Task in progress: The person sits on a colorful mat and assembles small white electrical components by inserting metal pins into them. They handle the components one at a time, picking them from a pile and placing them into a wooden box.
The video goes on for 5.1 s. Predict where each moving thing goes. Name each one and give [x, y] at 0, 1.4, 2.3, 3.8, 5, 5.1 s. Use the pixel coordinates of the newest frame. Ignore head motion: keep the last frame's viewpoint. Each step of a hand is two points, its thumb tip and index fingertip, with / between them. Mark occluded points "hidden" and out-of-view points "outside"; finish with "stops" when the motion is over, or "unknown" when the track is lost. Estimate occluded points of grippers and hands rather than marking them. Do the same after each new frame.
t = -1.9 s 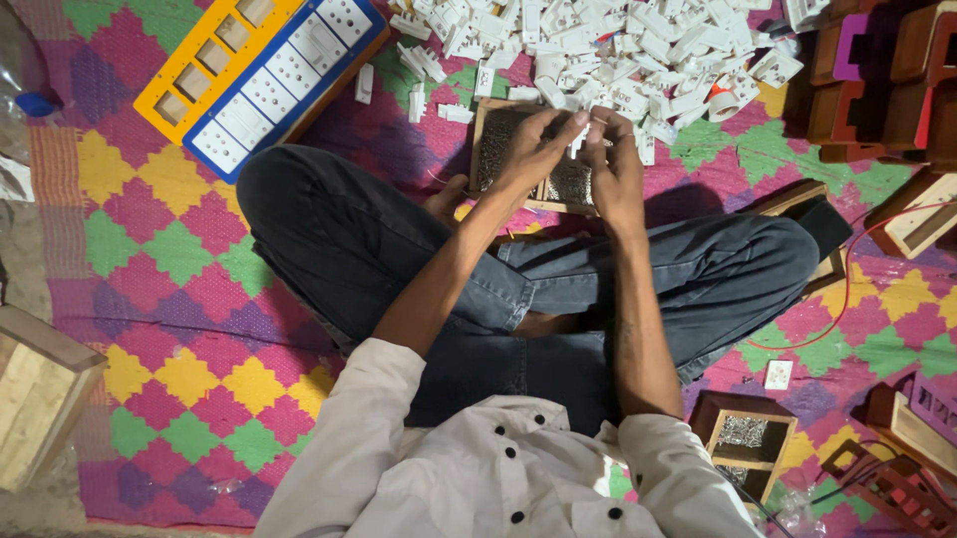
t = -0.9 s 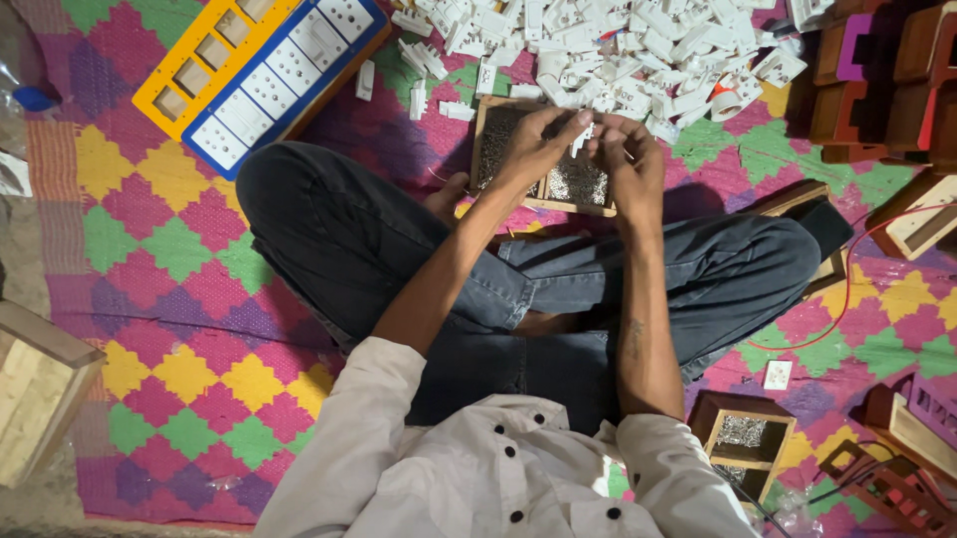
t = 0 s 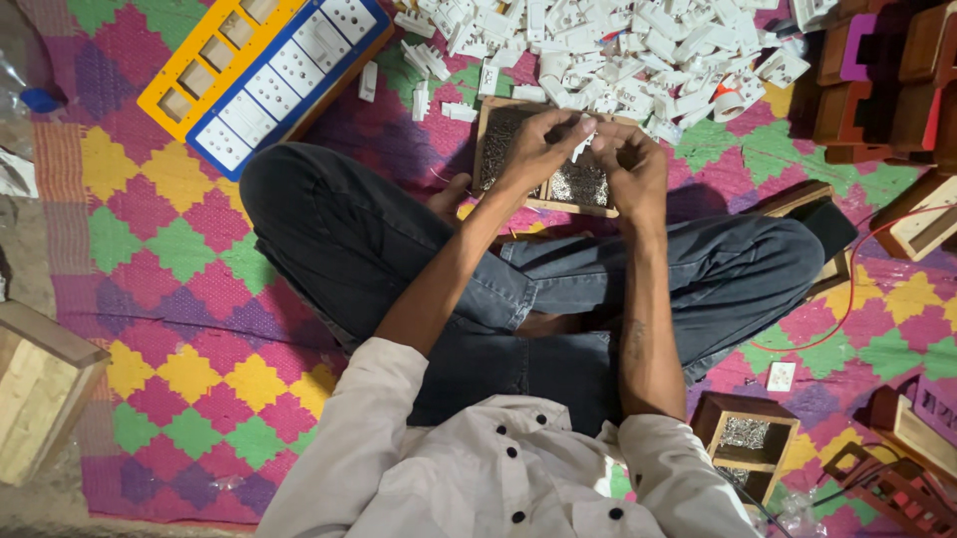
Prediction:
white plastic switch: [583, 143] [582, 143] [579, 137] [387, 68] stops
white plastic switch: hidden hidden hidden hidden [700, 73] [640, 101]
left hand: [593, 124]/[588, 122] [588, 117]/[580, 120] [579, 106]/[585, 152] [554, 125]/[568, 122] [581, 119]/[576, 120] [591, 115]/[576, 108]
right hand: [599, 137]/[598, 130] [595, 137]/[599, 125] [602, 129]/[601, 123] [666, 108]/[662, 105] [706, 87]/[705, 89] [658, 116]/[652, 116]

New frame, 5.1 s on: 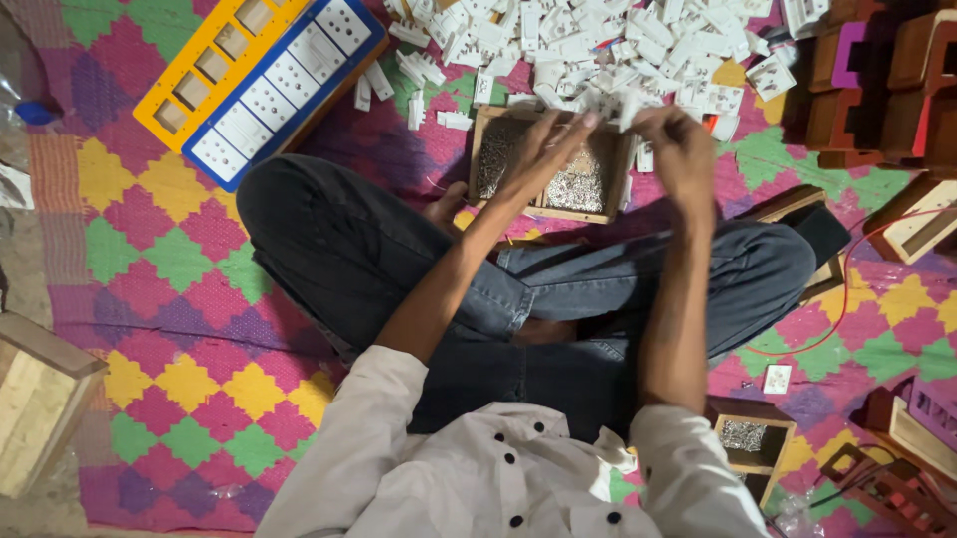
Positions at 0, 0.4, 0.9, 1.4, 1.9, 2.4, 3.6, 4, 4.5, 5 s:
white plastic switch: [631, 111] [573, 126] [571, 124] [570, 124] [569, 124] [571, 126] [571, 124] [573, 127] [570, 125] [563, 141]
left hand: [582, 126]/[568, 117] [586, 124]/[575, 127] [581, 125]/[565, 119] [580, 126]/[559, 119] [578, 128]/[561, 118] [581, 128]/[570, 125] [583, 126]/[573, 130] [583, 127]/[575, 131] [583, 126]/[573, 131] [555, 109]/[568, 138]
right hand: [649, 125]/[643, 125] [607, 138]/[601, 143] [599, 142]/[600, 134] [591, 151]/[595, 135] [596, 147]/[594, 139] [591, 148]/[591, 143] [591, 146]/[589, 143] [586, 144]/[584, 138] [591, 140]/[589, 136] [592, 138]/[594, 132]

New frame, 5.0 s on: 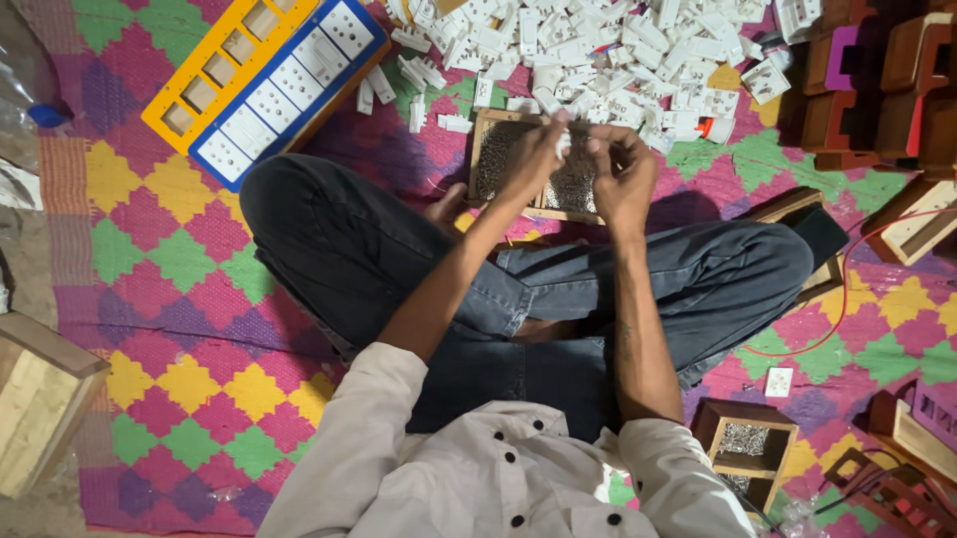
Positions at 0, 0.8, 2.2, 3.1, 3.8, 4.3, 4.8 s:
white plastic switch: [562, 143] [433, 95] stops
white plastic switch: hidden [659, 122] [577, 134] [579, 140] stops
left hand: [555, 113]/[568, 141] [547, 140]/[556, 135] [584, 124]/[578, 118] [584, 123]/[579, 116] [579, 122]/[569, 115] stops
right hand: [592, 140]/[593, 135] [644, 106]/[648, 92] [594, 150]/[596, 138] [599, 141]/[593, 144] [594, 143]/[593, 145] [590, 152]/[601, 135] [596, 145]/[599, 134]

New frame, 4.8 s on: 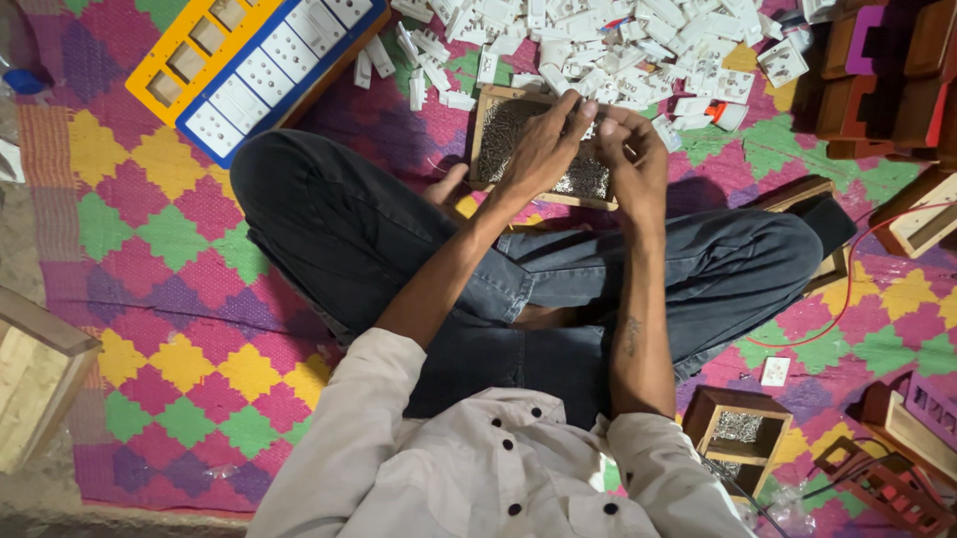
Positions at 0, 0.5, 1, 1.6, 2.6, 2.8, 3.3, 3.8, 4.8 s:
white plastic switch: [588, 129] [588, 129] [588, 130] [582, 133] [572, 127] [560, 130] [565, 100] [431, 99] [431, 99]
left hand: [592, 105]/[578, 93] [590, 104]/[578, 95] [590, 106]/[580, 105] [584, 101]/[583, 111] [577, 103]/[579, 133] [569, 106]/[573, 128] [552, 81]/[567, 121] [543, 105]/[555, 109] [535, 80]/[573, 103]
right hand: [604, 131]/[607, 119] [597, 134]/[599, 121] [598, 129]/[596, 122] [589, 132]/[595, 117] [596, 135]/[595, 115] [580, 147]/[581, 130] [611, 128]/[614, 111] [565, 131]/[567, 112] [662, 67]/[685, 51]

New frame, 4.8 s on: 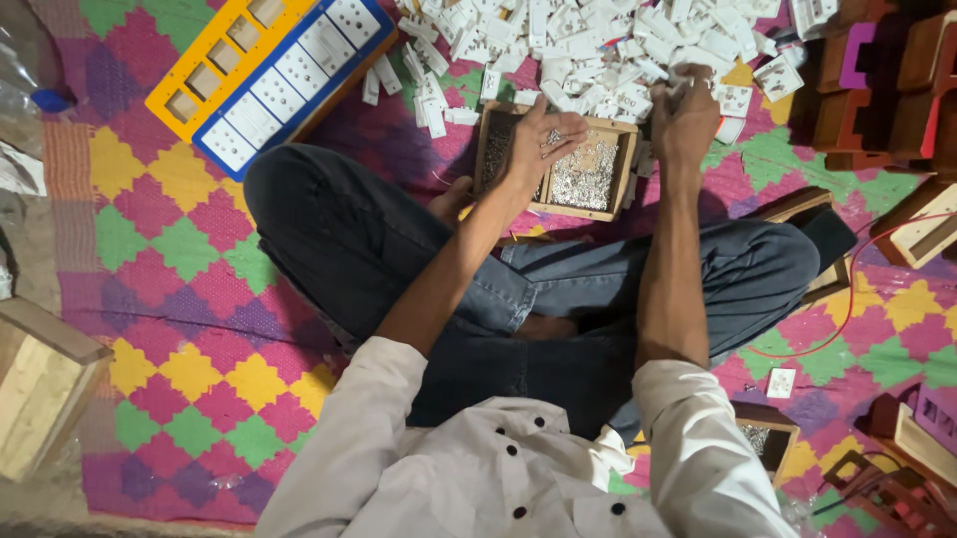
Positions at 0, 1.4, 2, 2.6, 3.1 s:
white plastic switch: [680, 85] [590, 122] stops
left hand: [538, 97]/[576, 119] [590, 121]/[594, 120] [584, 116]/[586, 117] [586, 125]/[589, 122] [588, 126]/[589, 122]
right hand: [662, 84]/[684, 69] [605, 121]/[610, 116] [600, 121]/[600, 128] [600, 132]/[596, 131] [605, 116]/[601, 121]

